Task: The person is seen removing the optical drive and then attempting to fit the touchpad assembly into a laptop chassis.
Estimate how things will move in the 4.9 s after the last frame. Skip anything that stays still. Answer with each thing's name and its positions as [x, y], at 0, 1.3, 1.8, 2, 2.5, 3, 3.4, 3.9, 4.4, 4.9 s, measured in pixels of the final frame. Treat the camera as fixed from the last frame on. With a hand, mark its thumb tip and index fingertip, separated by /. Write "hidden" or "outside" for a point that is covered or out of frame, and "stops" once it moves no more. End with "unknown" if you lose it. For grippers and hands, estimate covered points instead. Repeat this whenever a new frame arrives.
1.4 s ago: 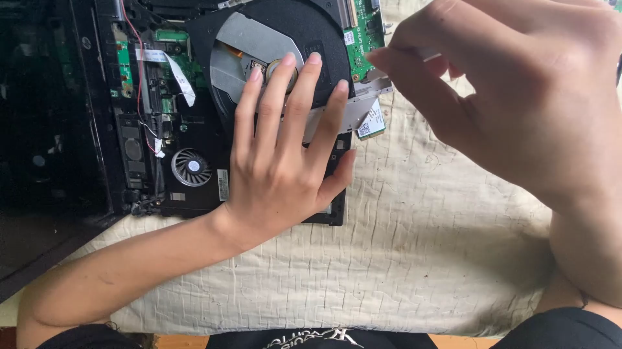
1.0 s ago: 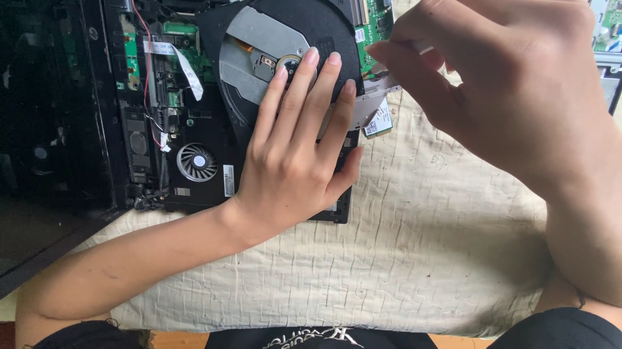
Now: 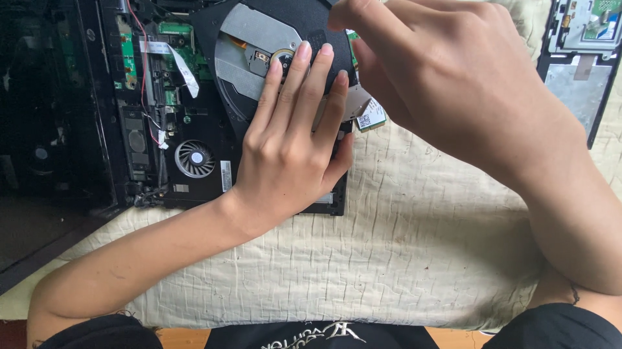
right hand: [356, 30]/[348, 13] [369, 48]/[348, 9] [353, 23]/[355, 24] [383, 52]/[348, 12] [376, 50]/[367, 29] [372, 51]/[355, 40] [393, 42]/[371, 23] [375, 34]/[357, 27] [351, 36]/[344, 7] [343, 39]/[366, 18]

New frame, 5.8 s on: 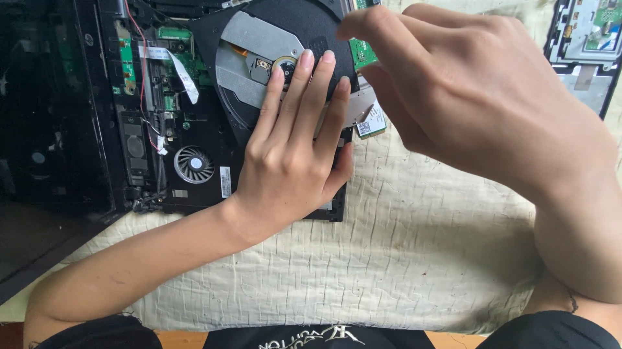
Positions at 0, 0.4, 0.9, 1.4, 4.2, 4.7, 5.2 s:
left hand: [344, 138]/[344, 78] [345, 136]/[342, 76] [346, 135]/[342, 74] [347, 136]/[344, 76] [317, 92]/[316, 19] [386, 160]/[362, 36] [371, 276]/[406, 106]
right hand: [388, 58]/[361, 26] [377, 69]/[365, 36] [378, 39]/[379, 27] [377, 55]/[351, 10] unknown

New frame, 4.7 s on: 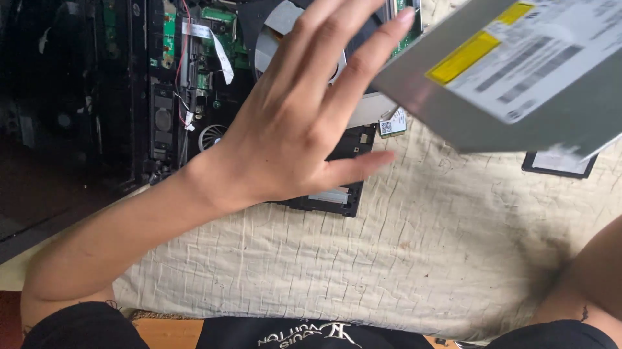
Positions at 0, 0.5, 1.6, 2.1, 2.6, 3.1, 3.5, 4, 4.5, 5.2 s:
white-handled precision screwdriver: hidden hidden [515, 54] [497, 61] [501, 60] [490, 53] [484, 39] [471, 42] [455, 51] [447, 59]
silver labelled optical drive cover: hidden [457, 173] [367, 56] [356, 56] [356, 56] [353, 53] [353, 53] [356, 54] stops
left hand: [412, 153]/[405, 20] [380, 271]/[441, 97] [366, 119]/outside [351, 124]/outside [351, 123]/outside [348, 120]/outside [348, 121]/outside [352, 121]/outside [360, 127]/outside [368, 129]/[400, 35]

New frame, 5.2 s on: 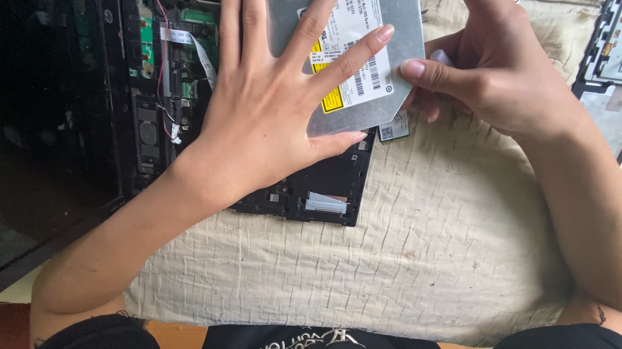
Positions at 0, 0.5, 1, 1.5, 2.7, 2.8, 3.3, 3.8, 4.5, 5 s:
white-handled precision screwdriver: [440, 58] [439, 51] [463, 72] [464, 72] [459, 65] [458, 66] [449, 39] [442, 52] [434, 66] [435, 64]
silver labelled optical drive cover: [348, 53] [344, 48] [357, 34] [354, 44] [355, 41] [355, 41] [346, 52] [343, 59] [336, 69] [338, 68]
optical drive body with black disc tray: hidden hidden [327, 54] [328, 56] [320, 61] [320, 61] [323, 67] hidden hidden hidden
left hand: [362, 132]/[390, 35] [361, 123]/[383, 21] [361, 90]/[368, 87] [343, 115]/[328, 101] [332, 122]/[335, 137] [334, 124]/[335, 136] [342, 132]/[351, 89] [327, 149]/[332, 14] [316, 140]/[318, 39] [315, 139]/[322, 46]
right hand: [405, 77]/outside [410, 67]/outside [441, 35]/[436, 21] [446, 37]/[437, 27] [445, 32]/[437, 1] [446, 32]/[437, 3] [431, 48]/outside [418, 75]/outside [411, 89]/outside [411, 89]/outside

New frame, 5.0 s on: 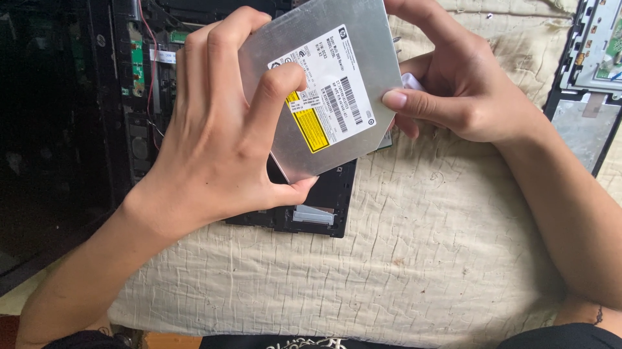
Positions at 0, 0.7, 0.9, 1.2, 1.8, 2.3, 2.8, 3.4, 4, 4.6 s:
white-handled precision screwdriver: [411, 82] [412, 86] [414, 87] [417, 90] [426, 101] [431, 102] [427, 93] [423, 82] hidden hidden
silver labelled optical drive cover: [320, 88] [321, 89] [323, 91] [329, 99] [335, 112] [341, 110] [369, 171] [370, 136] [352, 95] [345, 100]
optical drive body with black disc tray: hidden hidden hidden hidden hidden hidden [349, 201] [349, 169] [338, 130] [334, 134]
left hand: [302, 154]/[300, 70] [306, 158]/[301, 27] [309, 159]/[295, 22] [313, 167]/[300, 27] [310, 180]/[311, 44] [322, 198]/[312, 45] [310, 183]/[318, 159] [305, 165]/[305, 150] [290, 136]/[289, 117] [295, 109]/[299, 101]
right hand: [391, 106]/[379, 6] [393, 112]/[378, 16] [396, 111]/[380, 15] [402, 109]/[387, 65] [392, 69]/[401, 96] [400, 67]/[397, 89] [399, 117]/[413, 136] [424, 61]/[387, 69] [408, 49]/[404, 88] [420, 31]/[390, 53]

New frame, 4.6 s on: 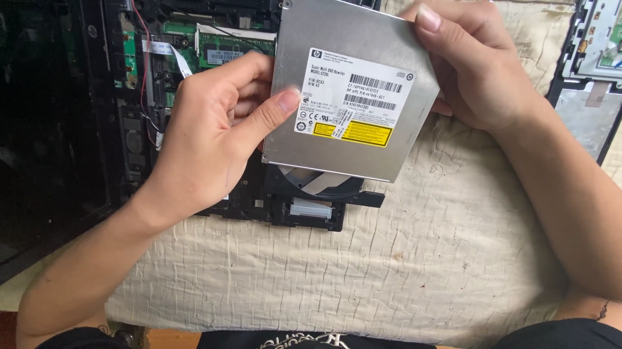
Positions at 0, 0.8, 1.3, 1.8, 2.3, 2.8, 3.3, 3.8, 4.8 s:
white-handled precision screwdriver: hidden [439, 88] hidden hidden hidden [447, 29] [490, 61] [422, 63] [406, 111]
silver labelled optical drive cover: [348, 92] [321, 77] [324, 77] [326, 82] [317, 84] [321, 85] [320, 87] [315, 87] [307, 81]
optical drive body with black disc tray: [336, 128] [295, 108] [302, 93] hidden hidden hidden hidden [287, 104] [281, 98]
left hand: [296, 101]/[301, 94] [275, 51]/outside [341, 140]/[350, 88] [350, 161]/[345, 90] [344, 160]/[346, 93] [345, 157]/[349, 92] [345, 153]/[348, 91] [346, 152]/[348, 91] [345, 134]/[337, 131]
right hand: [426, 20]/[394, 44] [413, 47]/[392, 59] [394, 61]/[385, 82] unknown

